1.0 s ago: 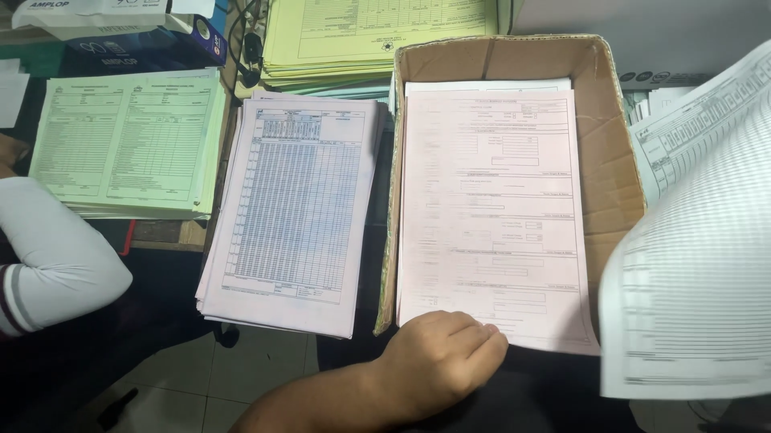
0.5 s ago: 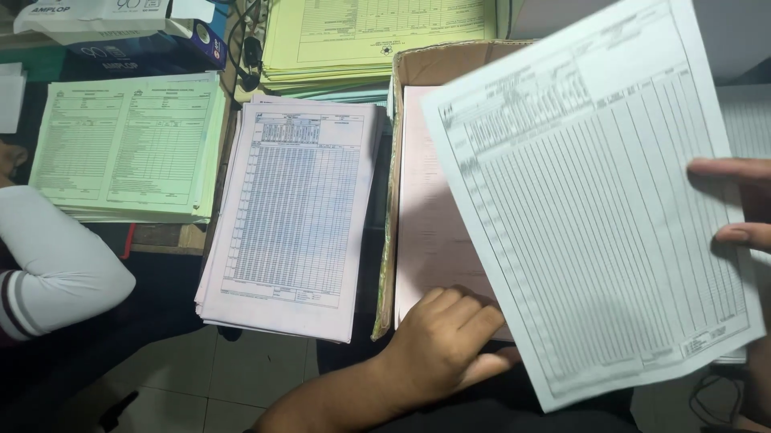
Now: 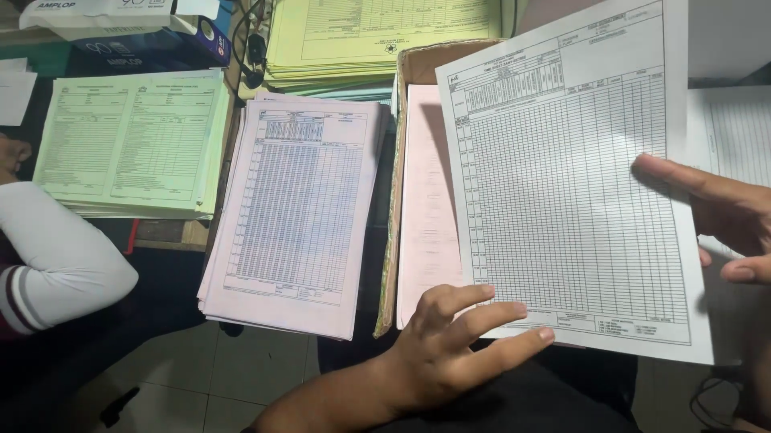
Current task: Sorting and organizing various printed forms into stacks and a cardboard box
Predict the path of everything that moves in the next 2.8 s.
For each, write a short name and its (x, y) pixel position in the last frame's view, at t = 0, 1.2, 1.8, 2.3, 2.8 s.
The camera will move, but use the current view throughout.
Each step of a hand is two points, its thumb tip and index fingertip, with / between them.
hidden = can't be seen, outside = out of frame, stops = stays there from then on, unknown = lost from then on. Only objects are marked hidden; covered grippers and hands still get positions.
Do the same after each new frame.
white grid form sheet: (571, 190) (497, 204) stops
left hand: (528, 332)/(544, 339) (426, 362)/(388, 320) (517, 371)/(520, 370) (508, 341)/(522, 308) (422, 423)/(457, 417)
right hand: (716, 276)/(643, 163) (649, 210)/(631, 203) (751, 168)/(759, 168) (735, 244)/(742, 222) (660, 159)/(703, 177)

